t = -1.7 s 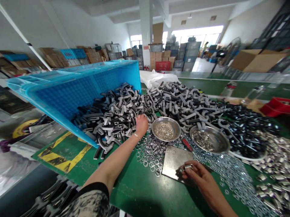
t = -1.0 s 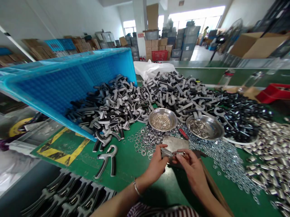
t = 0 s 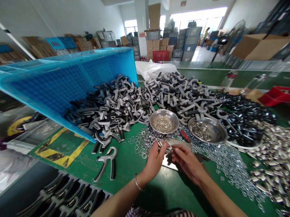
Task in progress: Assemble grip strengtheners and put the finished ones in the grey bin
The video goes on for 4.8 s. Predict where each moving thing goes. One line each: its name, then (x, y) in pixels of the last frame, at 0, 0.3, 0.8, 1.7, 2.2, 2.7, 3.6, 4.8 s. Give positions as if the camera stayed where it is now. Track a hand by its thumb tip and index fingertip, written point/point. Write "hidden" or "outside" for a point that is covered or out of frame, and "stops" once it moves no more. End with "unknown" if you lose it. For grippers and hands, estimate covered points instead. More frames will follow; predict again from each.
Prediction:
short grey and black gripper handle: (165, 149) (167, 151) (169, 155) hidden hidden (177, 165) (172, 168) (181, 159)
silver coil spring: (168, 149) (171, 153) (174, 159) hidden hidden (173, 159) (171, 163) (183, 156)
black adjusting screw knob: hidden hidden hidden (258, 140) (225, 154) (184, 171) (178, 174) (183, 172)
left hand: (165, 144)/(167, 147) (169, 148)/(170, 148) (174, 151)/(174, 152) unknown
right hand: (175, 149)/(172, 148) (175, 153)/(172, 155) (179, 167)/(173, 157) (254, 139)/(247, 139) unknown

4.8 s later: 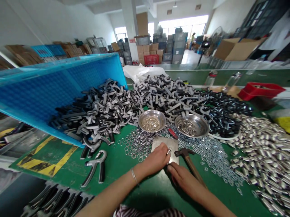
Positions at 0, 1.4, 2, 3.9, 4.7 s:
wooden-handled claw hammer: (191, 165) (197, 163) (190, 153) (199, 162) (199, 162)
short grey and black gripper handle: (167, 155) (165, 153) (164, 154) hidden (157, 186)
hooked grey and black gripper handle: hidden hidden hidden (149, 99) (170, 178)
silver coil spring: (169, 152) (169, 148) (168, 148) hidden (166, 162)
black adjusting screw knob: (169, 166) (167, 159) (166, 158) hidden hidden
left hand: (169, 155)/(168, 156) (164, 145)/(162, 148) (166, 147)/(163, 148) (148, 100)/(149, 99) (162, 159)/(163, 164)
right hand: (168, 167)/(169, 175) (197, 172)/(198, 176) (194, 164)/(192, 166) unknown

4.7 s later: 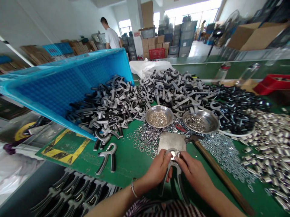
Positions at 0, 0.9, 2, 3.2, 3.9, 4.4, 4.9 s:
wooden-handled claw hammer: (211, 162) (211, 162) (211, 162) (211, 161) (186, 137) (194, 141) hidden
short grey and black gripper handle: (165, 177) (174, 167) (160, 149) (169, 156) (169, 158) (169, 152) (169, 152)
hooked grey and black gripper handle: (179, 171) (179, 166) (172, 150) (174, 145) stops
right hand: (177, 157)/(178, 161) (179, 156)/(175, 155) (201, 123)/(199, 124) (193, 143)/(197, 141) (186, 140)/(187, 147) (192, 144)/(189, 151) unknown

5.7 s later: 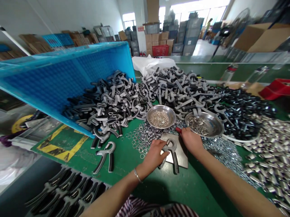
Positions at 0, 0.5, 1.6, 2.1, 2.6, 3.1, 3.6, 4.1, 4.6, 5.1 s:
red-handled pliers: (179, 130) (177, 137) (178, 136) (169, 131) (182, 137) (189, 144) stops
left hand: (169, 153)/(168, 144) (169, 154)/(167, 144) (169, 154)/(167, 144) (169, 153)/(167, 144) (175, 152)/(174, 151) (138, 133)/(140, 132) (156, 118)/(156, 120) (157, 117)/(159, 117) (158, 148)/(157, 146) (168, 146)/(167, 147)
right hand: (181, 133)/(183, 133) (176, 137)/(177, 139) (177, 138)/(179, 139) (172, 135)/(170, 138) (186, 142)/(184, 143) (193, 136)/(194, 135) (163, 122)/(164, 123) (171, 122)/(170, 123) (173, 148)/(174, 150) (178, 148)/(179, 150)

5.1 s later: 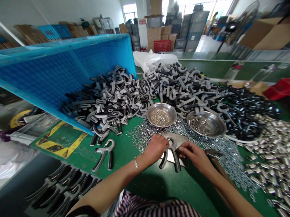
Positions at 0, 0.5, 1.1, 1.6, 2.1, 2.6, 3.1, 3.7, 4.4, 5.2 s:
wooden-handled claw hammer: (220, 168) (220, 168) (220, 168) (220, 168) (220, 168) (219, 168) (203, 163) (199, 153) (208, 155) (188, 135)
short grey and black gripper handle: (164, 159) (164, 159) (165, 157) (163, 155) (161, 152) (161, 151) (161, 152) stops
left hand: (169, 146)/(168, 146) (168, 148)/(168, 147) (160, 150)/(169, 146) (157, 117)/(160, 118) (156, 117)/(157, 118) (167, 143)/(167, 143) (162, 139)/(165, 138) (172, 136)/(172, 137) (172, 138)/(171, 139) (165, 143)/(164, 144)
right hand: (180, 147)/(180, 150) (176, 147)/(176, 149) (171, 147)/(170, 148) (178, 155)/(168, 147) (179, 154)/(168, 146) (225, 183)/(226, 179) (208, 175)/(203, 168) (201, 161)/(197, 164) (204, 166)/(200, 169) (191, 144)/(191, 146)

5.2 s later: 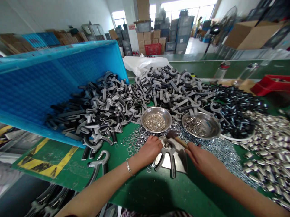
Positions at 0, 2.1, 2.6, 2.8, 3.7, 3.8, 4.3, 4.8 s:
wooden-handled claw hammer: (182, 143) (242, 202) stops
short grey and black gripper handle: (160, 160) (98, 175) stops
hooked grey and black gripper handle: (172, 159) (106, 165) stops
short grey and black gripper handle: hidden (166, 136) (182, 137) (181, 139) (179, 139) (181, 140) (169, 161) (166, 167)
silver coil spring: hidden (235, 145) (213, 158) (203, 156) (188, 178) (192, 175) (181, 166) (179, 168)
left hand: (162, 149)/(161, 150) (172, 142)/(171, 136) (182, 135)/(182, 136) (179, 136)/(180, 136) (179, 135)/(179, 137) (178, 137)/(180, 137) (180, 164)/(178, 163) (177, 171)/(177, 168)
right hand: (188, 148)/(188, 151) (235, 147)/(238, 147) (214, 159)/(210, 158) (206, 159)/(202, 157) (193, 181)/(187, 180) (199, 174)/(194, 174) (185, 163)/(183, 165) (183, 166)/(178, 161)

